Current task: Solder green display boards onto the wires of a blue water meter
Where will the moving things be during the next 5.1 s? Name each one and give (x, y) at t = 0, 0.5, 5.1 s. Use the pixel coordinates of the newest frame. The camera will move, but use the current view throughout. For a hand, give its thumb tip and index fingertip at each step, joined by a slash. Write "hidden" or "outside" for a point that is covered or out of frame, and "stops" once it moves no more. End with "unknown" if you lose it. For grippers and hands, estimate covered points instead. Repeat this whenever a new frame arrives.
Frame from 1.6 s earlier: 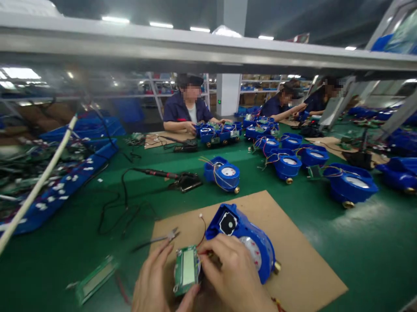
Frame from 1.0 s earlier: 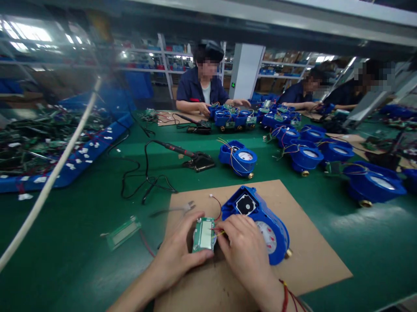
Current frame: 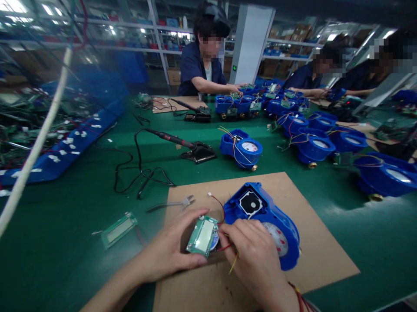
left hand: (205, 260)/(206, 210) (182, 177)/(180, 172) unknown

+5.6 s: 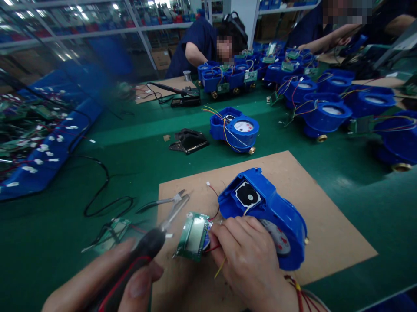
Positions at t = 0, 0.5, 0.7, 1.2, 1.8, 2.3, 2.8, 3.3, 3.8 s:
black and red soldering iron: hidden hidden (197, 263) (184, 248) (163, 252) (140, 197) (148, 199) (150, 199) (130, 207)
thin colored meter wires: (216, 255) (216, 250) (215, 248) (213, 241) stops
right hand: (215, 235)/(214, 239) (219, 240)/(219, 246) (218, 242)/(217, 244) (217, 238)/(210, 235) stops

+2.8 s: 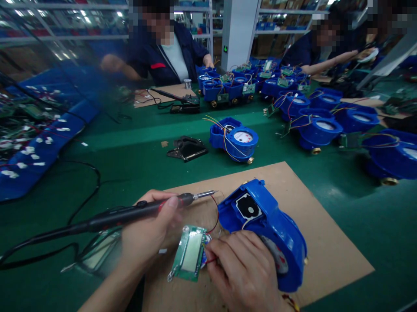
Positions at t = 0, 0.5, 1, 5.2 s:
black and red soldering iron: (143, 211) (146, 211) (124, 221) hidden
left hand: (175, 198)/(172, 199) (178, 198)/(175, 198) (141, 206)/(139, 218) unknown

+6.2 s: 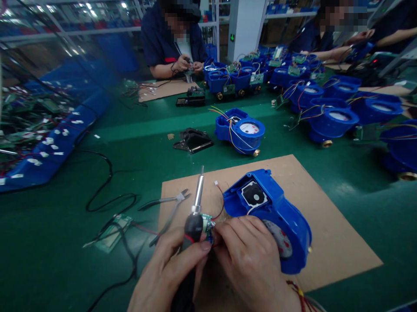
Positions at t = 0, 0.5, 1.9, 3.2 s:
left hand: (194, 254)/(205, 242) (200, 239)/(203, 225) (203, 230)/(201, 212) (196, 231)/(200, 213)

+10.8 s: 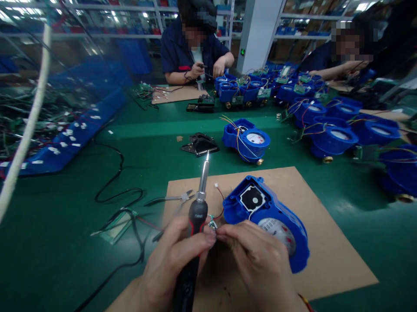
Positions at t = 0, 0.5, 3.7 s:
green display circuit board: (210, 226) (210, 238) (201, 232)
thin colored meter wires: (218, 232) (219, 231) (215, 223)
left hand: (201, 245)/(209, 235) (203, 230)/(218, 223) unknown
right hand: (228, 233)/(217, 237) (226, 233)/(221, 236) (220, 229)/(220, 233)

